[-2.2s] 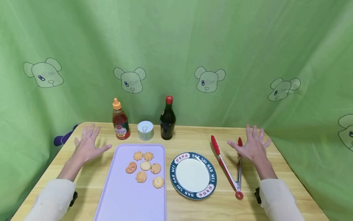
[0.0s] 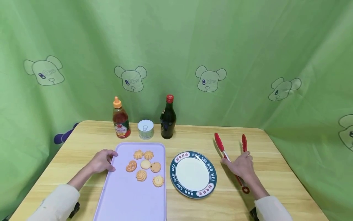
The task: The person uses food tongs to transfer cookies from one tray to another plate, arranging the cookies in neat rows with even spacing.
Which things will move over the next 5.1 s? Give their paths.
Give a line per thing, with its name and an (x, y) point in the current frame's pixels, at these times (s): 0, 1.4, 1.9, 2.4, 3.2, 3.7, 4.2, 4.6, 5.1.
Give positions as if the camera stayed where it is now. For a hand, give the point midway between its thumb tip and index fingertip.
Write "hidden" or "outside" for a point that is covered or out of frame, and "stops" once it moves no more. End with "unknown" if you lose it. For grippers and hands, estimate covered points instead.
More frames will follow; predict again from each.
red-tipped metal tongs: (236, 162) (199, 149) (187, 158) (183, 166) (183, 168) (184, 167) (195, 165) (208, 167) (216, 170)
round chocolate chip cookie: (156, 168) (156, 168) (156, 168) (156, 168) (156, 165) (157, 164) (167, 160) (179, 159) (187, 162)
right hand: (243, 155) (203, 148) (191, 155) (186, 164) (185, 169) (185, 166) (196, 165) (210, 166) (217, 169)

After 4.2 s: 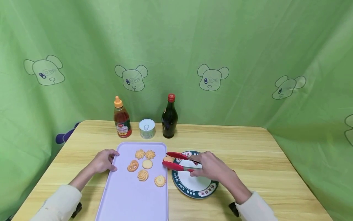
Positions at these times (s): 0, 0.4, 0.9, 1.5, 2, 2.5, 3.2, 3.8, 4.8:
red-tipped metal tongs: (197, 165) (211, 167) (219, 171) (212, 167) (199, 171) (190, 177) (189, 178) (192, 174) (223, 166)
round chocolate chip cookie: (169, 160) (181, 159) (189, 162) stops
round ridged cookie: (160, 181) (160, 181) (160, 181) (160, 181) (160, 181) (160, 181) (160, 181) (161, 174) (192, 159)
right hand: (198, 165) (212, 166) (219, 169) (214, 167) (200, 170) (192, 177) (190, 180) (193, 175) (223, 166)

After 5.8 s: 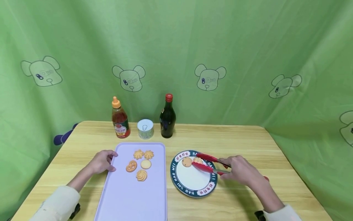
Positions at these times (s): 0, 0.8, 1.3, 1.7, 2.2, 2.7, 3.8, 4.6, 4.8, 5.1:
red-tipped metal tongs: (227, 169) (207, 164) (185, 167) (175, 172) (171, 174) (171, 174) (200, 171) (214, 178) (214, 178) (211, 176)
golden swirl cookie: (142, 176) (142, 176) (142, 176) (142, 176) (142, 176) (142, 174) (167, 165) (181, 171) stops
right hand: (228, 168) (208, 162) (187, 167) (177, 172) (173, 175) (174, 175) (201, 171) (214, 177) (214, 178) (212, 175)

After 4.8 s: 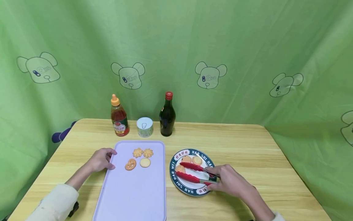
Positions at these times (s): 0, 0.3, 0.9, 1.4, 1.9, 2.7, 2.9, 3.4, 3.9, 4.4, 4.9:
red-tipped metal tongs: (213, 177) (211, 175) (192, 169) (177, 166) (173, 166) (172, 165) (170, 165) (170, 164) (172, 164) (182, 167) (200, 167)
pale plain round cookie: (145, 163) (145, 163) (145, 163) (145, 163) (145, 163) (144, 162) (144, 161) (144, 161) (145, 161) (153, 161) (169, 160)
right hand: (213, 177) (212, 174) (194, 168) (180, 166) (175, 167) (174, 165) (172, 164) (172, 164) (174, 165) (183, 166) (201, 166)

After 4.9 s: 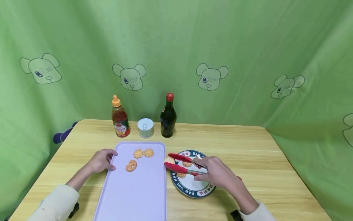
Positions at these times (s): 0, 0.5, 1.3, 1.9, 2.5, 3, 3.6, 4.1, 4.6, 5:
red-tipped metal tongs: (201, 169) (219, 174) (226, 183) (218, 172) (192, 159) (177, 157) (174, 157) (176, 157) (187, 161) (202, 165)
pale plain round cookie: (169, 161) (187, 164) (193, 171) stops
golden flower-shaped cookie: (148, 153) (148, 153) (148, 153) (148, 153) (148, 153) (148, 153) (149, 152) (150, 152) (157, 153) (171, 155)
right hand: (201, 168) (220, 173) (225, 180) (219, 171) (195, 158) (181, 156) (177, 156) (179, 157) (189, 159) (203, 163)

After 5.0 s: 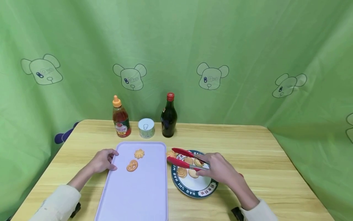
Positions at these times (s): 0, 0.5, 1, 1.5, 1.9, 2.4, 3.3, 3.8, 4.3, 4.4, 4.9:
red-tipped metal tongs: (203, 165) (224, 173) (239, 179) (243, 184) (243, 185) (228, 175) (181, 158) (168, 157) (163, 158) (163, 158) (167, 157)
golden flower-shaped cookie: (172, 155) (190, 160) (203, 165) (205, 171) stops
right hand: (204, 163) (224, 170) (237, 176) (240, 182) (240, 182) (228, 171) (185, 158) (172, 157) (168, 160) (168, 160) (171, 157)

